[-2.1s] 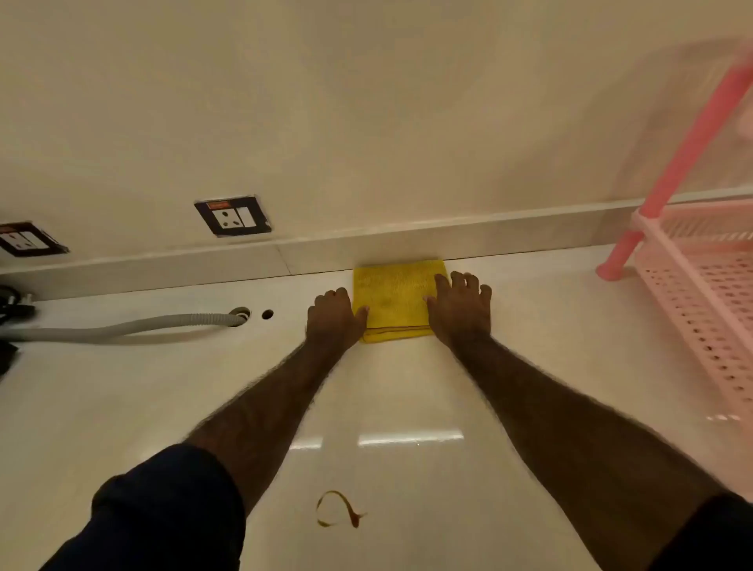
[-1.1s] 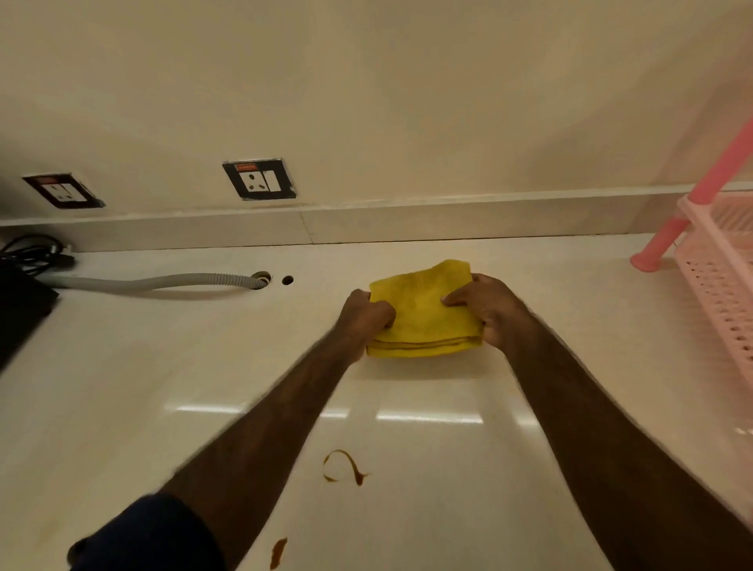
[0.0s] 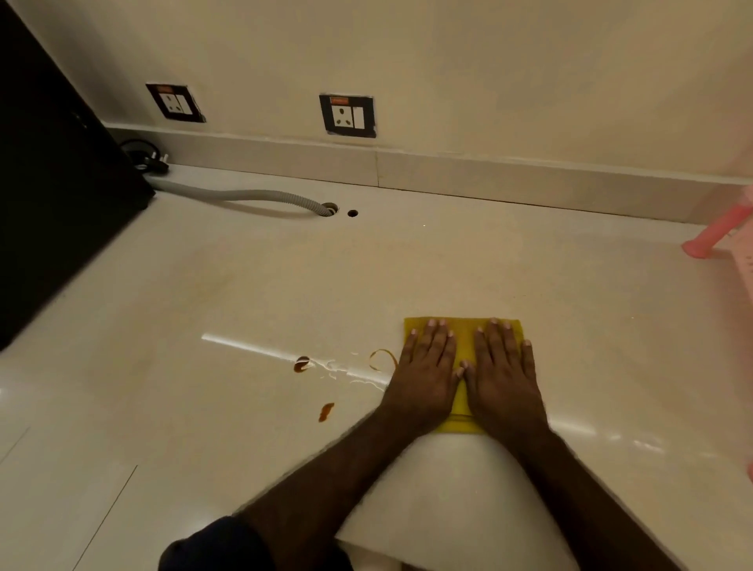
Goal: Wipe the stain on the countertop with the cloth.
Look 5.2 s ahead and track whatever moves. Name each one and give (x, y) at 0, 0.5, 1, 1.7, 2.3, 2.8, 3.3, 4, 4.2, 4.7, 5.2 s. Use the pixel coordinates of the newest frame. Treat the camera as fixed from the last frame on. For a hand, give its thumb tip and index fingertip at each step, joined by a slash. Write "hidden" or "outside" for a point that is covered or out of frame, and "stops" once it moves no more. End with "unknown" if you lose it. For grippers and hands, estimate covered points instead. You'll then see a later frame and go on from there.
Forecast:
folded yellow cloth: (462, 372) (436, 429) (419, 449) (402, 423) (423, 385) (382, 377) (341, 429) (283, 380) (312, 408) (333, 331) (221, 350)
left hand: (456, 368)/(445, 332) (435, 435)/(416, 388) (384, 463)/(373, 415) (251, 400)/(226, 375) (251, 398)/(225, 374) (251, 399)/(226, 375) (330, 415)/(312, 380) (270, 386)/(248, 358) (308, 406)/(287, 369) (325, 328)/(322, 298) (208, 357)/(200, 329)
right hand: (467, 363)/(480, 332) (443, 422)/(453, 375) (395, 436)/(411, 388) (358, 440)/(358, 381) (379, 389)/(395, 339) (339, 391)/(352, 339) (340, 418)/(343, 374) (284, 375)/(280, 339) (317, 396)/(318, 355) (321, 322)/(347, 295) (216, 347)/(223, 314)

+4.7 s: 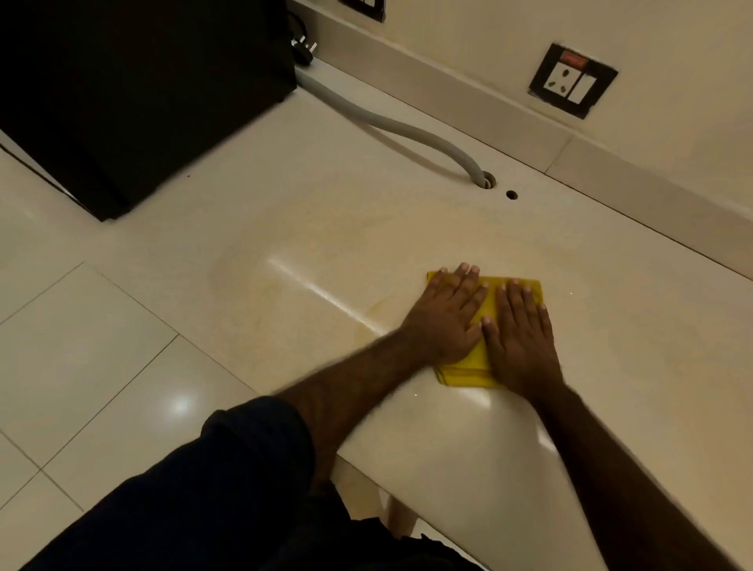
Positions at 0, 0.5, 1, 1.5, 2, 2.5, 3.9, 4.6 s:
folded yellow cloth: (487, 330) (365, 307) (432, 325) (402, 331) (422, 382) (609, 421) (420, 403) (564, 514)
left hand: (477, 323)/(477, 287) (349, 309)/(340, 273) (425, 326)/(423, 288) (384, 333)/(378, 295) (414, 392)/(392, 346) (602, 426)/(594, 376) (413, 405)/(396, 352) (555, 501)/(571, 441)
right hand: (488, 321)/(505, 293) (361, 302)/(370, 266) (440, 319)/(455, 287) (398, 323)/(413, 290) (424, 376)/(425, 331) (620, 421)/(637, 384) (428, 403)/(442, 357) (571, 512)/(616, 487)

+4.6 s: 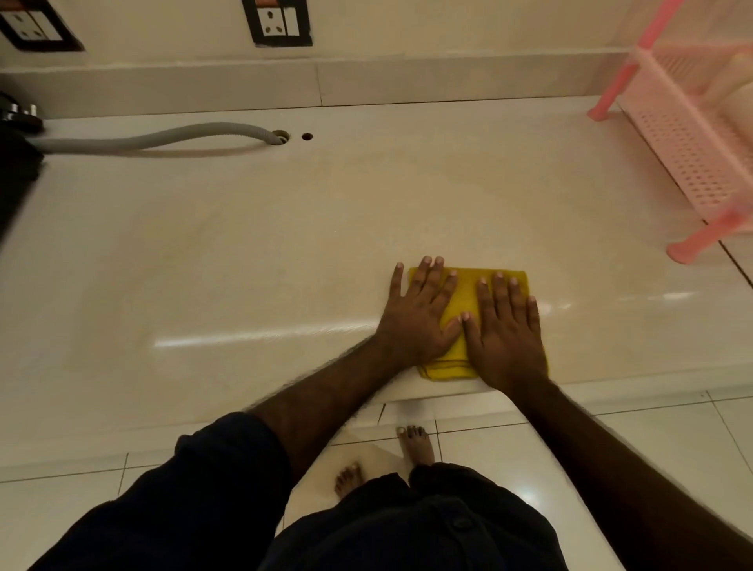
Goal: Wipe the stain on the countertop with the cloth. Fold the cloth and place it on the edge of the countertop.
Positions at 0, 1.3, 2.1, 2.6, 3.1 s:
folded yellow cloth: (471, 323) (394, 365) (459, 217) (455, 125) (450, 122)
left hand: (458, 319)/(447, 275) (355, 341)/(327, 332) (410, 185)/(404, 177) (416, 106)/(409, 104) (408, 107)/(398, 105)
right hand: (470, 316)/(489, 281) (411, 339)/(441, 328) (486, 188)/(493, 180) (482, 106)/(489, 102) (472, 104)/(490, 98)

